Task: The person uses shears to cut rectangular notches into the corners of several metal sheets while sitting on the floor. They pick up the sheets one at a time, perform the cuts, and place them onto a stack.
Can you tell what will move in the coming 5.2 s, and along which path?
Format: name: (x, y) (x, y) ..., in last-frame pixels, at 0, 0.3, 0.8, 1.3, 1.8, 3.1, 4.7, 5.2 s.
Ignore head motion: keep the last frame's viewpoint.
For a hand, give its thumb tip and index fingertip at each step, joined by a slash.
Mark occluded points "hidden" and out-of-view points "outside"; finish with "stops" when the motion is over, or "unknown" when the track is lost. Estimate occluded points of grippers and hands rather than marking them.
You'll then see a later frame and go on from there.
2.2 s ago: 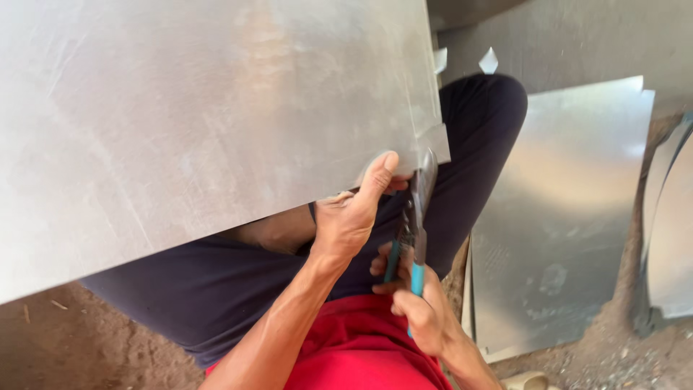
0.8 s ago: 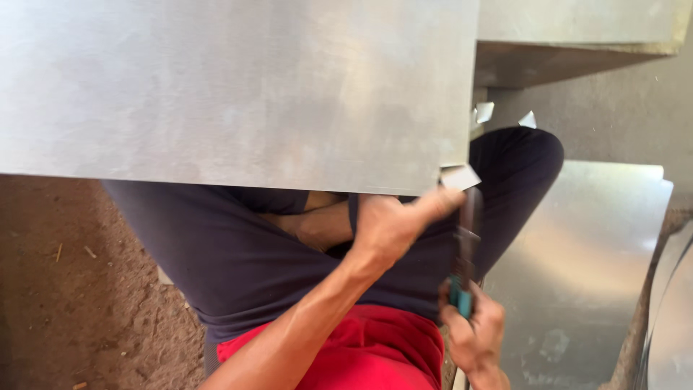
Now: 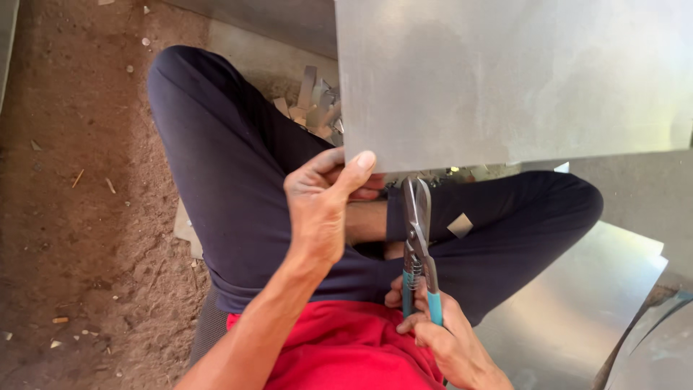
metal shears with teal handles: (419, 247) (406, 238) (411, 237) (468, 286) (466, 256) (406, 279) (406, 279) (424, 287)
rectangular metal sheet: (514, 78) (509, 92) (500, 90) (426, 77) (383, 82) outside (569, 293) (569, 293)
left hand: (362, 169)/(367, 164) (371, 168)/(370, 165) (366, 147)/(360, 158) (466, 176)/(464, 202) (526, 199)/(526, 198) (432, 179)/(432, 175) (391, 84)/(395, 97) outside
right hand: (421, 331)/(397, 294) (403, 313)/(379, 268) (404, 297)/(401, 296) (462, 338)/(451, 298) (462, 306)/(455, 265) (530, 205)/(523, 187) (497, 371)/(495, 369) (424, 320)/(440, 319)

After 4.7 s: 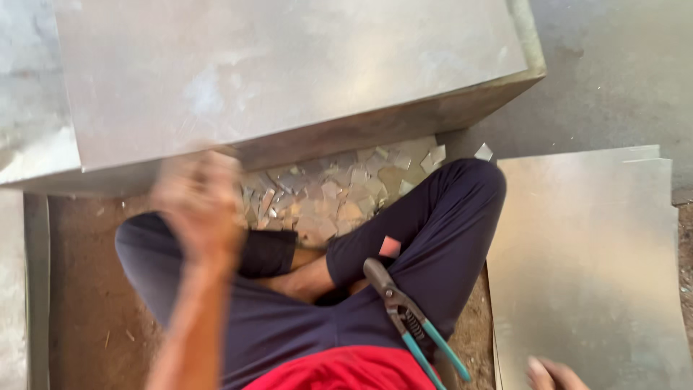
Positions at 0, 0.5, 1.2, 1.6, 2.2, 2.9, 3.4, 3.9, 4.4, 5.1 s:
metal shears with teal handles: (401, 309) (418, 302) (334, 280) (297, 262) (304, 255) (401, 281) (392, 260) (409, 252) (401, 256) (307, 262)
rectangular metal sheet: (287, 65) (287, 65) (189, 118) (201, 127) (200, 132) (189, 158) (230, 150) (201, 151) (126, 163) (229, 127)
left hand: (212, 163)/(226, 169) (76, 172)/(85, 168) (190, 240)/(199, 235) (178, 237)/(187, 231) (151, 209)/(160, 226) (319, 212)/(329, 209) (346, 201)/(353, 199) (318, 179)/(329, 186) (212, 205)/(230, 216) (202, 234)/(215, 230)
right hand: (529, 358)/(530, 357) (426, 336)/(442, 328) (344, 328)/(332, 308) (295, 334)/(283, 299) (305, 306)/(302, 306) (378, 343)/(370, 306) (377, 315)/(369, 287) (418, 294)/(422, 285) (401, 304)/(400, 298) (294, 329)/(296, 300)

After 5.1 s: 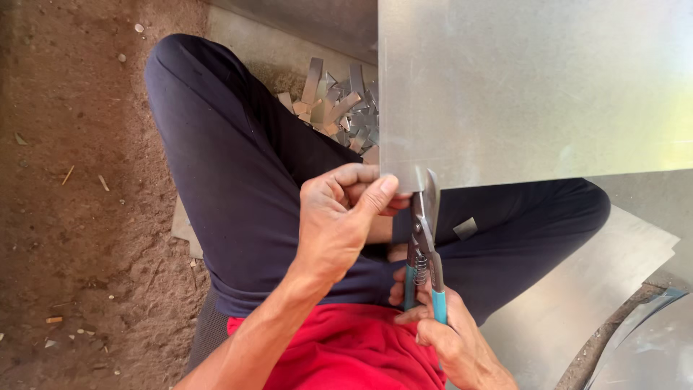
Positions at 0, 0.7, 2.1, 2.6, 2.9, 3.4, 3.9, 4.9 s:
metal shears with teal handles: (424, 247) (429, 247) (514, 273) (530, 301) (501, 290) (412, 249) (383, 219) (490, 282)
rectangular metal sheet: (536, 89) (526, 107) (469, 108) (434, 82) (456, 76) (504, 65) (449, 70) (393, 64)
left hand: (389, 181)/(394, 179) (402, 145)/(393, 170) (549, 221)/(547, 215) (564, 235)/(552, 215) unknown
right hand: (422, 326)/(397, 278) (431, 312)/(426, 307) (486, 310)/(478, 304) (494, 329)/(491, 316) (475, 332)/(471, 316) (410, 318)/(396, 303) (382, 299)/(361, 253) (471, 341)/(448, 300)

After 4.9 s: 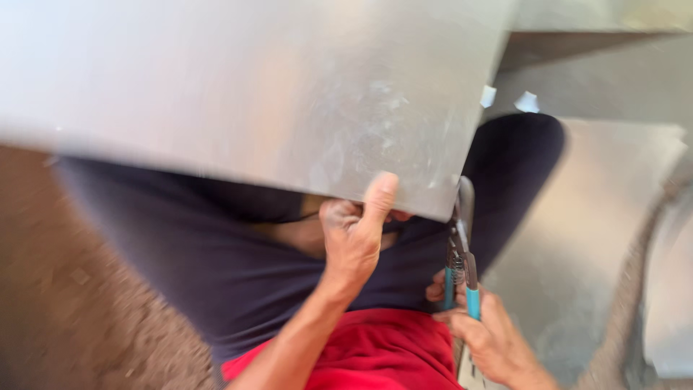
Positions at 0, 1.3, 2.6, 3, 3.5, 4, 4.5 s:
metal shears with teal handles: (461, 249) (457, 246) (357, 235) (370, 228) (412, 260) (460, 229) (459, 220)
rectangular metal sheet: (254, 87) (268, 101) (354, 79) (347, 94) (364, 93) (337, 88) (331, 88)
left hand: (374, 175)/(377, 199) (448, 159)/(436, 154) (270, 203)/(274, 198) (274, 198)/(278, 196) (307, 163)/(325, 195) (476, 164)/(475, 158) (471, 164)/(468, 157)
right hand: (455, 317)/(429, 280) (469, 285)/(465, 275) (361, 316)/(344, 276) (376, 292)/(372, 290) (431, 311)/(410, 293) (442, 282)/(429, 243) (439, 270)/(429, 258)

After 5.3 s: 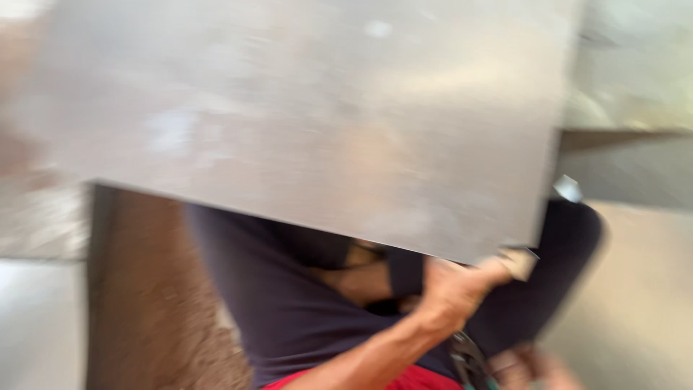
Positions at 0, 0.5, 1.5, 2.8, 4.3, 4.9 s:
metal shears with teal handles: (470, 360) (470, 360) (470, 360) (470, 360) (470, 360) (459, 338)
rectangular metal sheet: (303, 108) (306, 100) (626, 302) stops
stained rectangular metal sheet: hidden hidden hidden outside (456, 109) (432, 106)
left hand: (510, 259)/(485, 222) (237, 190)/(236, 195) (578, 329)/(575, 321) outside (327, 260)/(321, 235) (293, 219)/(304, 217)
right hand: (505, 348)/(518, 338) (491, 283)/(493, 294) outside (140, 360)/(151, 355) (440, 293)/(448, 275) outside/(492, 344)

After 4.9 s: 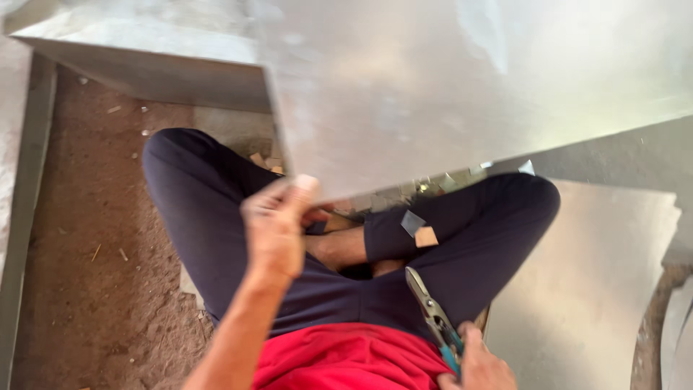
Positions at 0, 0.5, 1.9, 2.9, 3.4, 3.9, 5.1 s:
metal shears with teal handles: (436, 320) (419, 291) (428, 306) (380, 255) (385, 249) (391, 261) (458, 262)
stained rectangular metal sheet: (466, 81) (481, 101) (481, 101) (408, 99) (400, 105) (419, 98) (359, 116)
left hand: (303, 180)/(313, 180) (404, 257)/(427, 282) (412, 280)/(431, 301) (319, 199)/(324, 194) (320, 199)/(326, 194) (316, 128)/(314, 172) (461, 201)/(463, 197)
right hand: (452, 374)/(466, 327) (422, 355)/(429, 346) (413, 382)/(405, 350) (382, 325)/(364, 283) (390, 307)/(380, 300) (405, 313)/(401, 307) (439, 308)/(430, 299)

